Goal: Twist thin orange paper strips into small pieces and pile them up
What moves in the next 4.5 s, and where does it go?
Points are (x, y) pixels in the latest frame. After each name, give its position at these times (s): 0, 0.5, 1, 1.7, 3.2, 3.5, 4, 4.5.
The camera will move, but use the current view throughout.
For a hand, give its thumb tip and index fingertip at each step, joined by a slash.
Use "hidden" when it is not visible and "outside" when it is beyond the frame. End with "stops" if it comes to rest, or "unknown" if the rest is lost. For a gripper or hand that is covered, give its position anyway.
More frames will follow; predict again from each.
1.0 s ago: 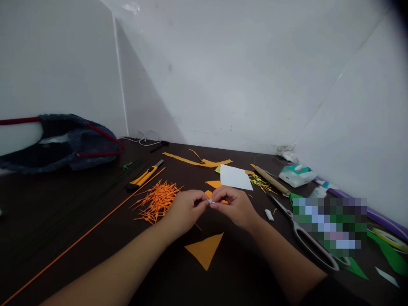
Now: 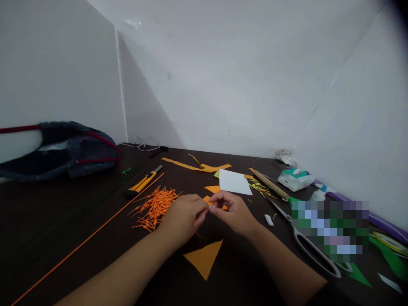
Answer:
left hand: (206, 210)/(207, 214) (207, 211)/(210, 215) (208, 215)/(212, 215) (211, 213)/(213, 216) (204, 199)/(204, 205) (206, 200)/(207, 206) (212, 211)/(213, 209) (208, 199)/(208, 209)
right hand: (213, 210)/(211, 203) (214, 211)/(212, 204) (215, 211)/(215, 211) (215, 210)/(216, 210) (220, 203)/(220, 201) (208, 210)/(210, 208) (208, 217)/(213, 201) (207, 206)/(205, 198)

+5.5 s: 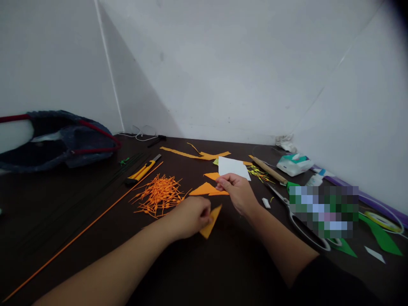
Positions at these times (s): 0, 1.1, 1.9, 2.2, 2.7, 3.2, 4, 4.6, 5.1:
orange paper triangle: (210, 222) (198, 183) (201, 206) (198, 207) (194, 199) (197, 195) (196, 195) (199, 196) (201, 197)
small white piece of tape: hidden (204, 194) (213, 187) (213, 194) (211, 194) (210, 194) (208, 194) hidden hidden
left hand: (210, 219)/(206, 221) (202, 186)/(198, 186) (212, 195)/(208, 196) (215, 199)/(209, 200) (211, 196)/(204, 193) (201, 178)/(207, 196) (208, 198)/(208, 192) (205, 195)/(206, 197) (204, 196)/(204, 203)
right hand: (220, 179)/(219, 181) (208, 195)/(203, 192) (215, 188)/(217, 184) (214, 198)/(217, 192) (210, 202)/(213, 193) (213, 198)/(203, 198) (209, 197)/(209, 194) (207, 197)/(210, 194) (211, 195)/(204, 194)

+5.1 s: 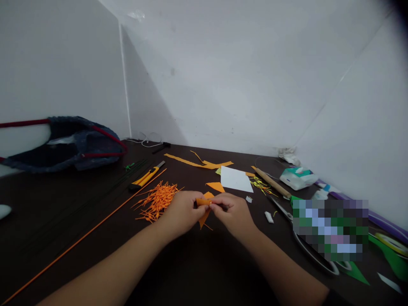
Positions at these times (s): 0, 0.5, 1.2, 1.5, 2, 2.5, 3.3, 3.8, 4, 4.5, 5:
orange paper triangle: (205, 207) (205, 204) (206, 213) (205, 211) (207, 209) (210, 206) (207, 203) (206, 198) (207, 200) (207, 205) (205, 202)
left hand: (207, 206)/(207, 213) (207, 206)/(207, 213) (212, 211)/(210, 215) (209, 201)/(208, 208) (209, 201)/(207, 209) (209, 201)/(209, 210) (204, 195)/(203, 204) (208, 199)/(210, 207) (208, 204)/(209, 208) (210, 208)/(209, 211) (203, 191)/(204, 199)
right hand: (214, 205)/(207, 204) (213, 206)/(214, 207) (208, 212)/(210, 205) (209, 207)/(208, 204) (217, 202)/(210, 204) (216, 202)/(209, 202) (219, 209)/(213, 209) (214, 202)/(208, 202) (215, 204)/(212, 206) (211, 210)/(214, 208) (215, 204)/(211, 206)

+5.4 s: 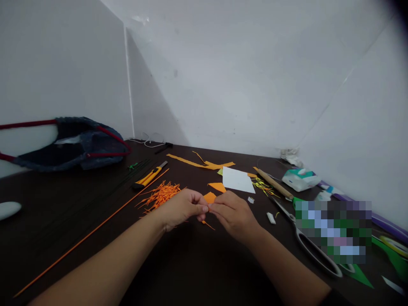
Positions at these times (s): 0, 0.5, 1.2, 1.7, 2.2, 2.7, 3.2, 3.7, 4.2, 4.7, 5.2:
left hand: (212, 209)/(208, 213) (210, 206)/(209, 204) (210, 208)/(208, 212) (206, 210)/(204, 212) (209, 211)/(204, 214) (209, 208)/(208, 218) (205, 209)/(202, 212) (211, 207)/(209, 216) (208, 214)/(202, 215) (209, 213)/(203, 212) (205, 208)/(202, 209)

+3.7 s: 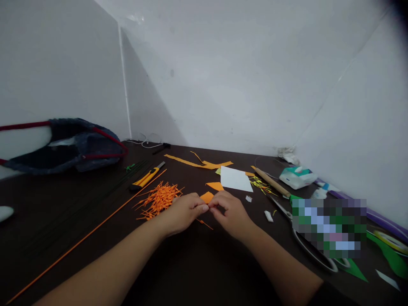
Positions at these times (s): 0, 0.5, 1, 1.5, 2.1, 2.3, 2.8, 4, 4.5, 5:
left hand: (208, 207)/(207, 215) (206, 214)/(200, 215) (206, 213)/(201, 212) (203, 208)/(200, 209) (205, 205)/(201, 207) (205, 205)/(201, 207) (205, 205)/(199, 207) (208, 202)/(208, 207) (209, 203)/(203, 207) (209, 202)/(205, 207)
right hand: (213, 207)/(210, 210) (209, 214)/(209, 211) (211, 208)/(210, 209) (212, 204)/(212, 210) (315, 221)/(322, 208) (312, 221)/(315, 208) (306, 213)/(313, 201) (206, 191)/(200, 194) (205, 191)/(216, 200) (211, 193)/(205, 190)

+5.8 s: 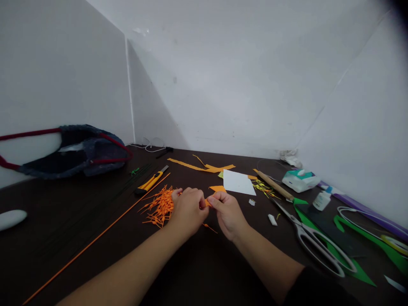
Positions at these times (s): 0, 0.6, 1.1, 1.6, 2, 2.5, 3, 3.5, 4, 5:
orange paper triangle: (207, 202) (206, 212) (208, 204) (207, 209) (210, 203) (209, 204) (205, 213) (210, 204) stops
left hand: (205, 205)/(202, 209) (212, 200)/(214, 213) (211, 209)/(202, 209) (215, 207)/(208, 209) (212, 206)/(208, 211) (214, 210)/(203, 209) (216, 209)/(205, 211) (215, 211)/(207, 212) (207, 208)/(204, 211) (211, 207)/(201, 208)
right hand: (209, 198)/(214, 202) (212, 197)/(215, 202) (210, 198)/(210, 197) (212, 197)/(211, 196) (212, 198)/(212, 198) (210, 198)/(212, 200) (223, 185)/(223, 194) (212, 198)/(217, 201) (212, 194)/(218, 204) (212, 196)/(208, 197)

